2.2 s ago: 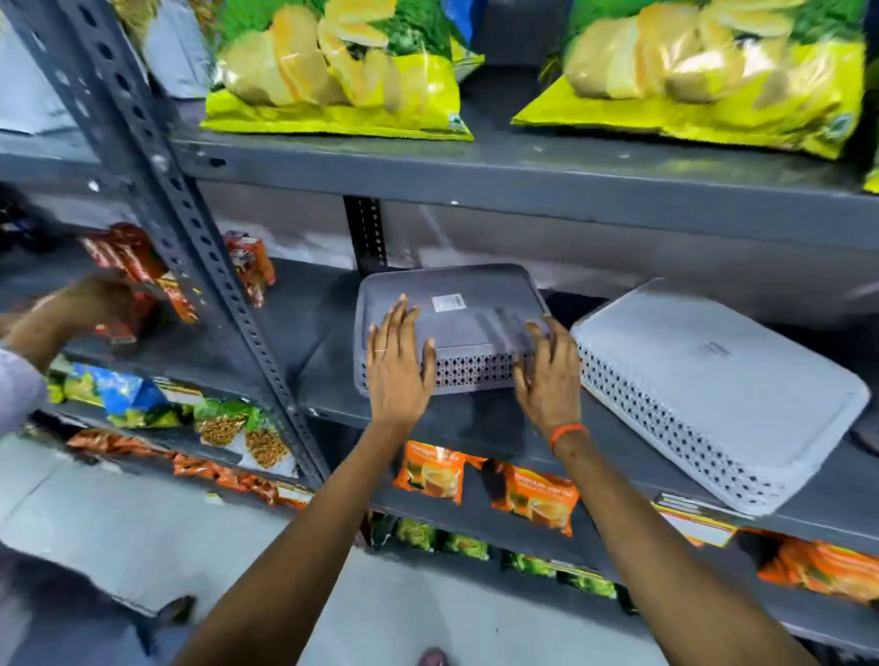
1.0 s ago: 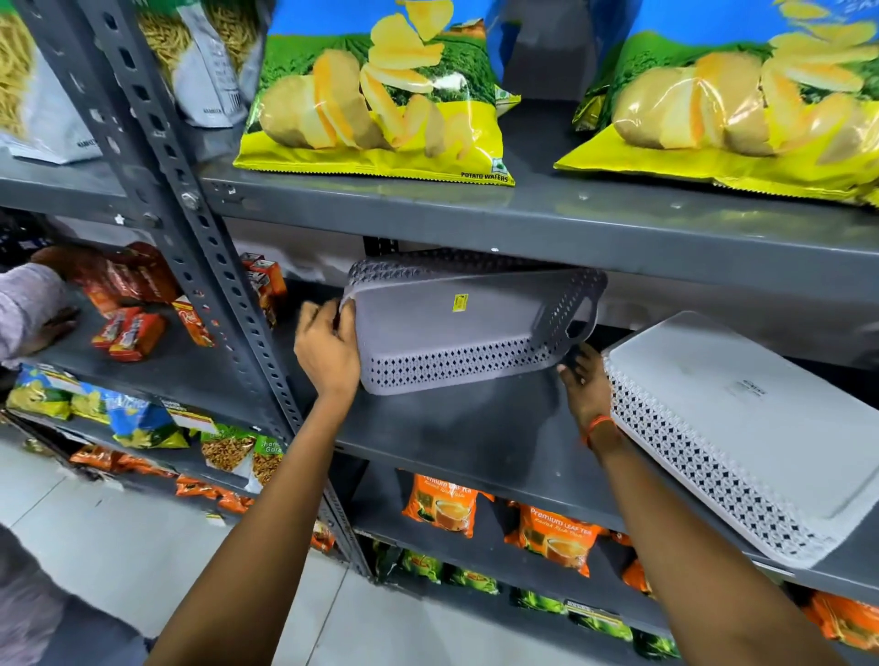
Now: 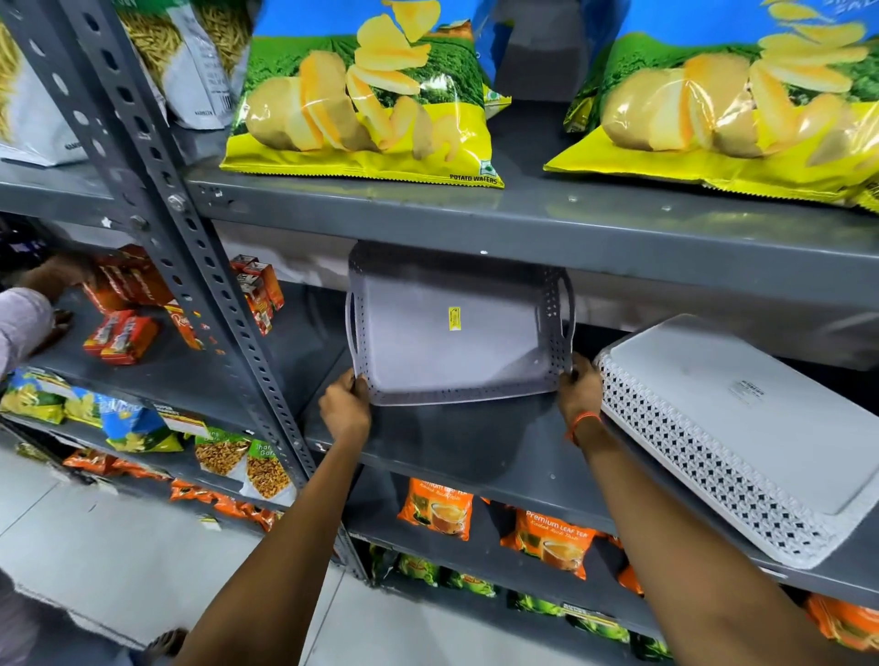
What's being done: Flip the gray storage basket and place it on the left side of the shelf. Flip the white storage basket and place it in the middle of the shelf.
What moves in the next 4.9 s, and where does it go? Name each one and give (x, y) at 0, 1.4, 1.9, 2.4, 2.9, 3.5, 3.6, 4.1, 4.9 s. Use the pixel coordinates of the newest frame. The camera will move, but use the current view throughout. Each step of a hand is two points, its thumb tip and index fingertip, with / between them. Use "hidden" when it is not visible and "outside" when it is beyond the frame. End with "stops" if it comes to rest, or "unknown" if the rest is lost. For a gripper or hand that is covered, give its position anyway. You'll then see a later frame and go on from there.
gray plastic storage basket: (459, 324) (445, 352) (417, 343) stops
white plastic storage basket: (744, 428) (744, 428) (744, 428) (719, 421) (736, 412) (786, 405) (791, 397) (712, 375) (722, 392)
left hand: (357, 381)/(363, 380) (369, 360)/(332, 360) (625, 373)/(592, 342) (619, 381)/(590, 378) (620, 443)/(617, 390) (696, 414)/(657, 382) (700, 400)/(665, 376) (646, 408)/(621, 366) (588, 391)/(583, 400)
right hand: (569, 380)/(570, 359) (540, 397)/(559, 390) (731, 440)/(758, 405) (871, 479)/(863, 480) outside outside outside (807, 427)/(808, 410) (784, 475)/(776, 444)

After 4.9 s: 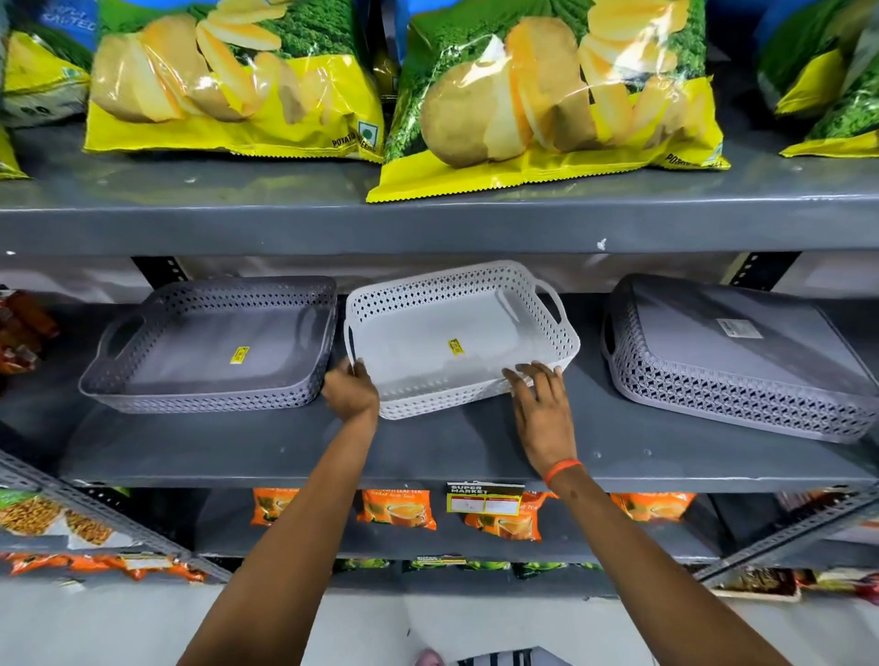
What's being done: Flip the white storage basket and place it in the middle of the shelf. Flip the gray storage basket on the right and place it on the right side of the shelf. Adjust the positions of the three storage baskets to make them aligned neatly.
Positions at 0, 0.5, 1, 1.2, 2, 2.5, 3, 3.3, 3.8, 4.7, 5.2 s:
white plastic storage basket: (460, 338) (459, 342) (505, 341) (505, 341) (505, 341) (505, 341) (505, 341) (505, 341) (505, 341) (485, 358) (487, 361)
gray plastic storage basket: (739, 356) (739, 356) (739, 356) (739, 356) (715, 349) (710, 322) (678, 340) (691, 338) (707, 342) (718, 360) (723, 361)
left hand: (358, 360)/(360, 370) (356, 352)/(346, 352) (569, 344)/(556, 317) (628, 355)/(624, 319) (629, 392)/(615, 348) (628, 294)/(639, 317) (628, 361)/(598, 344) (614, 368)/(587, 336) (580, 373)/(544, 340) (538, 416)/(528, 410) (543, 413)/(530, 409)
right hand: (524, 398)/(514, 373) (514, 411)/(498, 383) (630, 388)/(627, 354) (708, 381)/(717, 341) outside (816, 344)/(853, 337) (751, 365)/(766, 346) (750, 386)/(751, 397) (696, 412)/(692, 397) (683, 419)/(682, 417) (671, 419)/(669, 416)

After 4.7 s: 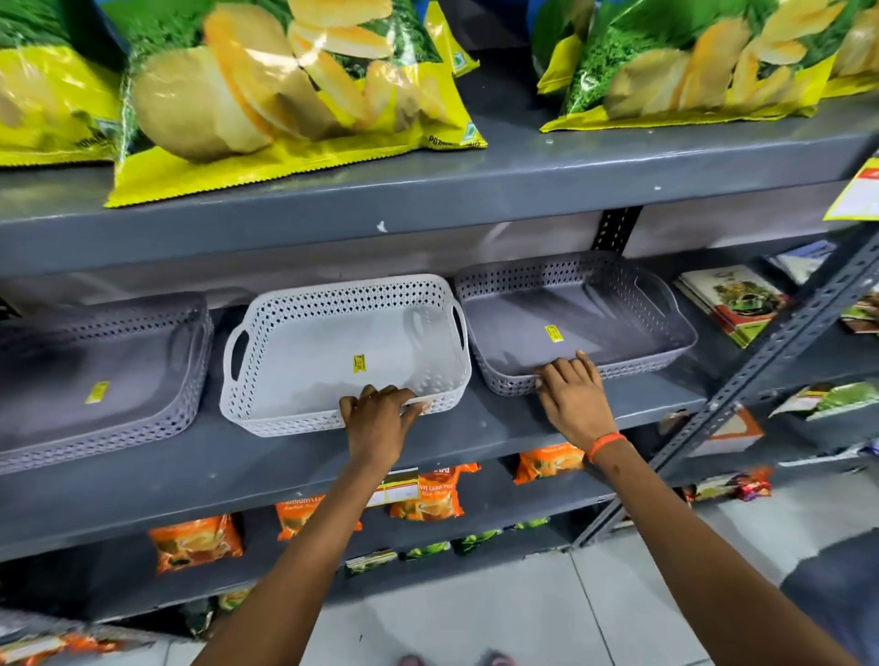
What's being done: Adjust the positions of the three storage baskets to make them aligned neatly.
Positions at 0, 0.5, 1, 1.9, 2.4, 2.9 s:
gray plastic storage basket: (82, 383) (82, 383) (82, 383) (125, 392) (125, 391) (126, 398)
white plastic storage basket: (349, 353) (351, 355) (331, 360) (297, 366) (312, 365) (314, 372)
gray plastic storage basket: (571, 321) (574, 321) (556, 327) (528, 331) stops
left hand: (419, 400)/(411, 395) (422, 396)/(414, 394) (425, 401)/(417, 396) (173, 448)/(178, 441) (182, 441)/(187, 430) (194, 457)/(186, 432)
right hand: (545, 379)/(548, 377) (534, 380)/(536, 378) (523, 387)/(530, 377) (310, 426)/(309, 419) (314, 425)/(309, 420) (312, 433)/(310, 421)

